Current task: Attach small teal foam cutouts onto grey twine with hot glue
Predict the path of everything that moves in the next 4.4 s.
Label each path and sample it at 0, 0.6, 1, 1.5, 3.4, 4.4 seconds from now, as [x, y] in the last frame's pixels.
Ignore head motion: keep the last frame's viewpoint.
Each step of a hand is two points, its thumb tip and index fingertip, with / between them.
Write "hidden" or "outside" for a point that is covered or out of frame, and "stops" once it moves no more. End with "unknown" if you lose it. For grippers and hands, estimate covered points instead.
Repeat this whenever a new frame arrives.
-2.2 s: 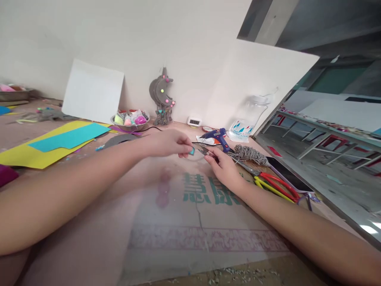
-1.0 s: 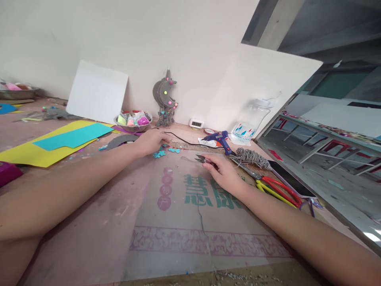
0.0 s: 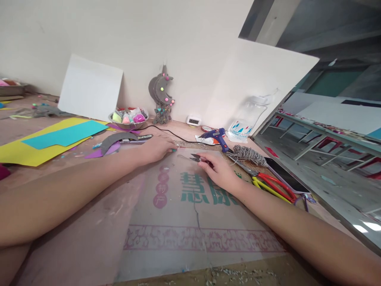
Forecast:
small thread snips: [199, 159] [197, 160] [194, 167] [195, 168] hidden [195, 165]
purple pen: hidden hidden hidden hidden [192, 152] [203, 139]
teal foam flower cutout: [158, 151] [158, 151] [158, 151] hidden hidden [171, 169]
left hand: [171, 150]/[177, 150] [162, 141]/[166, 143] [156, 151]/[164, 152] [168, 159]/[170, 161] unknown
right hand: [200, 163]/[195, 155] [199, 165]/[193, 159] [196, 168]/[192, 162] [197, 167]/[192, 162] [186, 155]/[183, 156] [216, 103]/[208, 127]

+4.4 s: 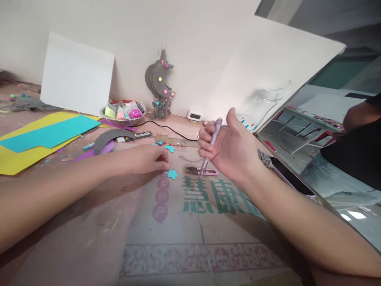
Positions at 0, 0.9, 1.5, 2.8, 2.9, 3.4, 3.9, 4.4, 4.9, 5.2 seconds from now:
purple pen: [211, 146] [196, 161] [218, 164] [214, 166] [214, 166] [214, 166] [216, 164] [204, 150] [202, 162] [200, 163]
left hand: [170, 167]/[164, 168] [173, 163]/[166, 167] [197, 202]/[198, 190] [197, 198]/[192, 191] [197, 198]/[192, 191] [196, 197]/[192, 191] [193, 185]/[191, 184] [169, 168]/[163, 168] stops
right hand: [231, 102]/[217, 132] [209, 132]/[198, 158] [233, 122]/[234, 151] [226, 128]/[231, 151] [226, 129]/[230, 152] [226, 128]/[229, 152] [228, 124]/[223, 151] [196, 143]/[190, 149] [180, 162]/[184, 167] [177, 163]/[183, 169]

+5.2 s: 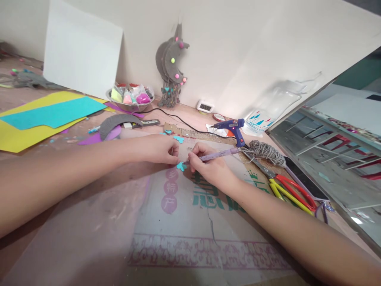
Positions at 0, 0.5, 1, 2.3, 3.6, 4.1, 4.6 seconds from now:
purple pen: [213, 156] [210, 157] [211, 156] [216, 153] [301, 227] [274, 197] [255, 176]
teal foam flower cutout: [182, 166] [181, 166] [180, 165] [172, 144] [172, 144] [172, 144] hidden
teal foam flower cutout: [162, 148] [162, 148] [162, 148] [162, 148] [162, 148] [163, 147] [170, 155]
left hand: [177, 161]/[170, 160] [178, 161]/[171, 160] [178, 161]/[170, 161] [177, 160]/[171, 160] [163, 137]/[164, 135] [160, 149]/[161, 146] unknown
right hand: [188, 154]/[194, 161] [186, 156]/[191, 162] [187, 158]/[192, 165] [194, 149]/[198, 157] [215, 164]/[196, 161] unknown

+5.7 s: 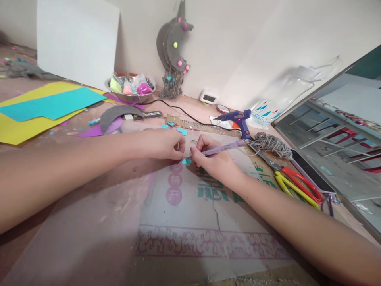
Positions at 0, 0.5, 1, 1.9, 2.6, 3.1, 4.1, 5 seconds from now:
purple pen: [218, 149] [218, 147] [221, 145] [218, 148] [219, 148] [225, 143] [230, 141] [232, 139]
teal foam flower cutout: [186, 161] [185, 160] [186, 159] [187, 160] [187, 159] [188, 160] [187, 160] [173, 145]
right hand: [191, 148]/[200, 154] [191, 151]/[200, 156] [194, 150]/[203, 153] [192, 148]/[200, 152] [195, 150]/[202, 152] [198, 145]/[205, 151] [205, 136]/[212, 144] [209, 132]/[211, 141]

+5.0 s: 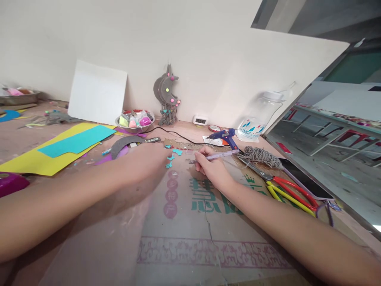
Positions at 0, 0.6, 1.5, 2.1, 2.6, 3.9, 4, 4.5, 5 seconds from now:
purple pen: [214, 156] [215, 157] [220, 158] [211, 164] [212, 164] [205, 164] stops
teal foam flower cutout: [164, 149] [165, 148] [176, 164] [185, 177] stops
right hand: [195, 152]/[199, 159] [195, 153]/[197, 159] [199, 152]/[198, 158] [192, 157]/[191, 160] [191, 158]/[192, 161] [184, 167]/[192, 170] [185, 167]/[193, 170] [189, 166]/[196, 168] [186, 163]/[192, 167]

